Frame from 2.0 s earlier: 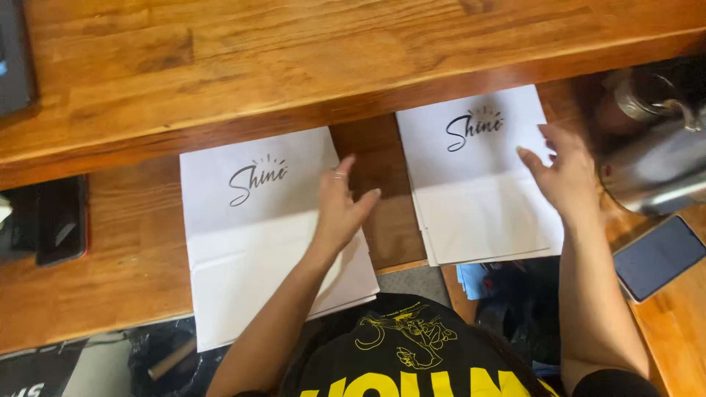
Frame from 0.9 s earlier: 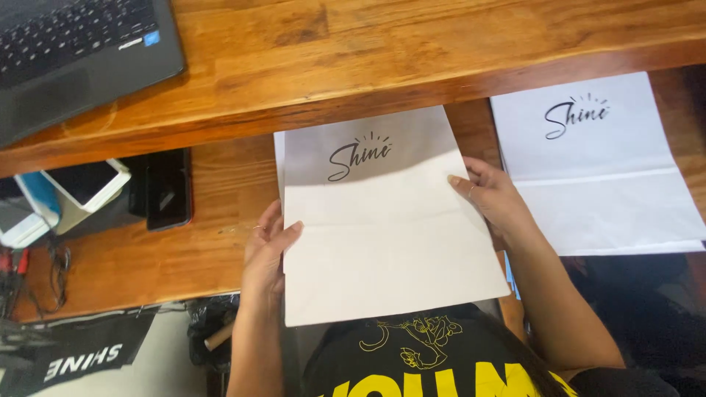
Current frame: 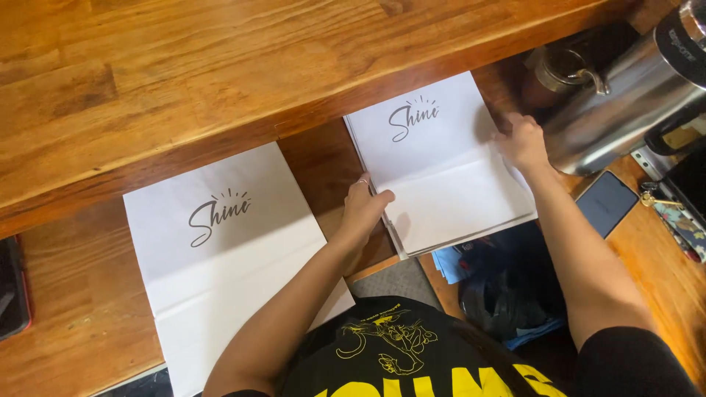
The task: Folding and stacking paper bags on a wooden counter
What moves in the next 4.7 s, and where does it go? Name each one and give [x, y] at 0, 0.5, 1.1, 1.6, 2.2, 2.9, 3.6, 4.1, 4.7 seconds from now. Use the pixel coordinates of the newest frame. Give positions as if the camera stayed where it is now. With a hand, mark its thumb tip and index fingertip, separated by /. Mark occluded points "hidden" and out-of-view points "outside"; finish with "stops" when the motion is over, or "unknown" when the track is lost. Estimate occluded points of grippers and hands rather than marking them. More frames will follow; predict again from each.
white paper bag with gray Shine logo: [229, 270] [229, 270] [210, 275] [314, 235] [441, 164] stops
white paper bag with blank folded-bottom side showing: hidden hidden hidden [231, 264] [231, 264] [231, 264] [221, 269] [417, 178] [443, 166]
left hand: [394, 197]/[368, 175] [169, 288]/[123, 285] [136, 312]/[85, 301] [221, 255]/[164, 227] [384, 184]/[359, 157] [168, 292]/[142, 287] [150, 279]/[124, 260] [350, 181]/[341, 163] [378, 162]/[347, 151]
right hand: [496, 138]/[507, 118] [336, 222]/[342, 189] [282, 240]/[301, 208] [382, 190]/[382, 155] [490, 137]/[495, 118] [318, 248]/[324, 210] [298, 260]/[306, 195] [477, 143]/[469, 111] [482, 125]/[477, 117]

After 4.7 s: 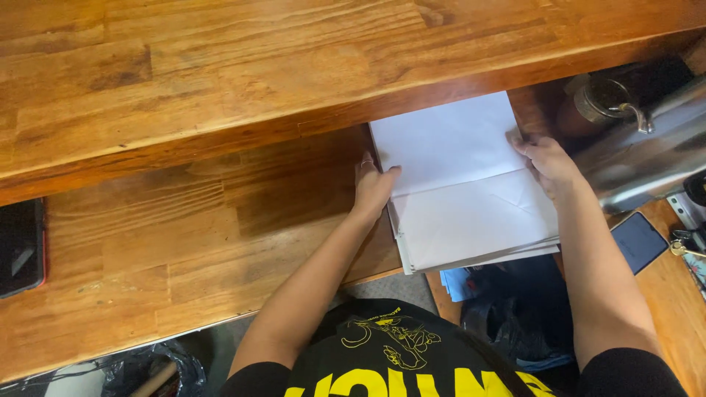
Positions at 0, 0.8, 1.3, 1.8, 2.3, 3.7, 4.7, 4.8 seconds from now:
white paper bag with gray Shine logo: [456, 180] [456, 180] [456, 180] [456, 180] [456, 180] [233, 256] [454, 182] [453, 182]
white paper bag with blank folded-bottom side showing: [463, 180] [254, 234] [224, 250] [264, 250] [446, 186] [428, 198] hidden hidden
left hand: [397, 167]/[368, 151] [192, 229]/[162, 212] [164, 239]/[147, 225] [197, 221]/[183, 198] [375, 174]/[353, 147] [136, 266]/[138, 253] [383, 192]/[391, 173] [380, 196]/[360, 170]
right hand: [510, 142]/[506, 134] [312, 188]/[321, 166] [284, 210]/[306, 184] [339, 198]/[357, 157] [489, 155]/[509, 125] [293, 216]/[300, 195] [502, 156]/[507, 141] [504, 157]/[515, 132]

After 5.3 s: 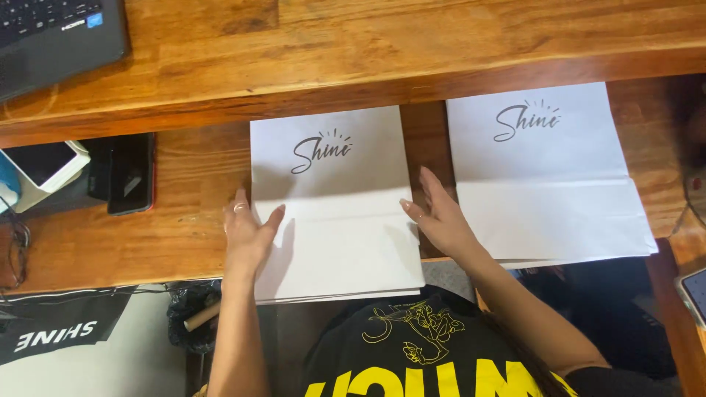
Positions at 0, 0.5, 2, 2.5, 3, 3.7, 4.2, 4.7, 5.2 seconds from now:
white paper bag with gray Shine logo: [333, 204] [330, 205] [545, 175] [545, 175] [545, 175] hidden hidden hidden hidden
white paper bag with black Shine logo: hidden hidden [333, 204] [333, 204] [342, 208] [557, 166] [554, 171] [549, 178] [549, 178]
left hand: [283, 212]/[241, 193] [265, 225]/[243, 197] [331, 196]/[299, 159] [264, 216]/[244, 197] [260, 211]/[251, 178] [474, 181]/[462, 153] [495, 154]/[453, 141] [255, 191]/[221, 183] [260, 198]/[246, 180]
right hand: [403, 204]/[424, 170] [396, 187]/[414, 159] [493, 201]/[510, 157] [385, 193]/[415, 165] [406, 177]/[415, 152] [635, 151]/[647, 124] [626, 118]/[638, 109] [445, 190]/[453, 174] [396, 184]/[412, 153]

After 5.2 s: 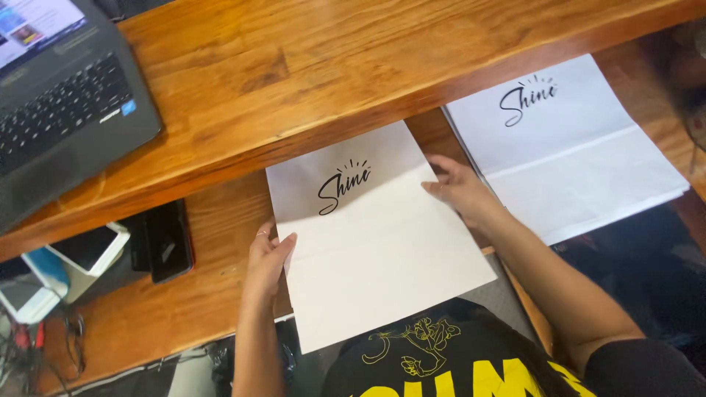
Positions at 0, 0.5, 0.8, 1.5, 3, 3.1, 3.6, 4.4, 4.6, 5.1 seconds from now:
white paper bag with black Shine logo: [563, 151] [563, 151] [563, 151] [563, 151] [563, 151] [563, 151] [563, 151] [563, 151] [563, 151] [365, 226]
white paper bag with black Shine logo: [372, 233] [555, 151] [561, 145] [508, 171] [368, 235] [403, 226] [557, 150] stops
left hand: [295, 234]/[275, 221] [461, 165]/[445, 140] [482, 158]/[464, 136] [435, 160]/[417, 149] [291, 236]/[268, 209] [327, 218]/[303, 189] [481, 159]/[456, 132] [308, 249]/[267, 239] [309, 266]/[276, 248] [286, 268]/[242, 257]
right hand: [419, 189]/[425, 158] [620, 91]/[612, 67] [614, 98]/[620, 76] [549, 134]/[548, 121] [432, 190]/[433, 155] [471, 177]/[471, 145] [615, 120]/[624, 94] [450, 220]/[458, 175] [407, 228]/[422, 187] [432, 208]/[437, 179]

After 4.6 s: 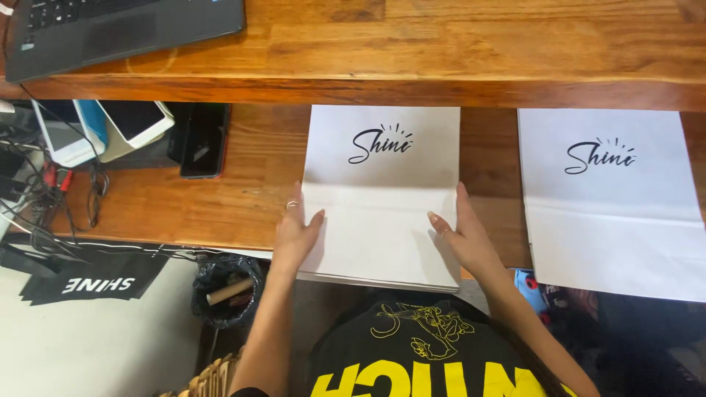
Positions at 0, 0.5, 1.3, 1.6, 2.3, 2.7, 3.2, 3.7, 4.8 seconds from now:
white paper bag with gray Shine logo: hidden hidden [369, 192] [369, 192] [366, 195] [362, 192] [584, 198] [623, 202] [626, 200]
white paper bag with black Shine logo: [382, 195] [385, 196] [650, 203] [628, 191] [619, 199] [619, 199] hidden hidden hidden
left hand: [321, 213]/[297, 185] [301, 204]/[264, 179] [559, 208]/[558, 180] [559, 223]/[538, 182] [299, 189]/[279, 191] [271, 197]/[261, 182] [481, 205]/[470, 159] [552, 201]/[516, 165] [321, 215]/[299, 199]
right hand: [429, 213]/[459, 181] [462, 203]/[478, 178] outside [669, 223]/[686, 190] [441, 211]/[449, 198] [431, 201]/[429, 187] [678, 191]/[689, 183] [704, 200]/outside [452, 218]/[474, 194]

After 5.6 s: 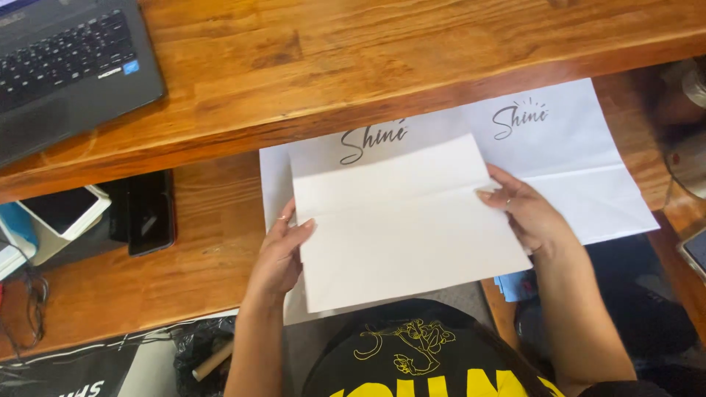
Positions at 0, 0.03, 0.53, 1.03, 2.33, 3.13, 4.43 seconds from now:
white paper bag with gray Shine logo: [402, 210] [416, 205] [566, 158] [555, 158] [571, 163] hidden hidden
white paper bag with blank folded-bottom side showing: hidden hidden [346, 218] [346, 218] [420, 209] [540, 169] [346, 216]
left hand: [315, 220]/[303, 194] [328, 216]/[314, 188] [499, 181]/[483, 151] [515, 167]/[486, 142] [333, 209]/[323, 188] [484, 161]/[446, 145] [286, 226]/[256, 210]
right hand: [482, 196]/[479, 166] [497, 190]/[494, 161] [640, 156]/[646, 138] [635, 136]/[642, 123] [490, 181]/[489, 151] [594, 139]/[606, 133] [411, 195]/[429, 168]

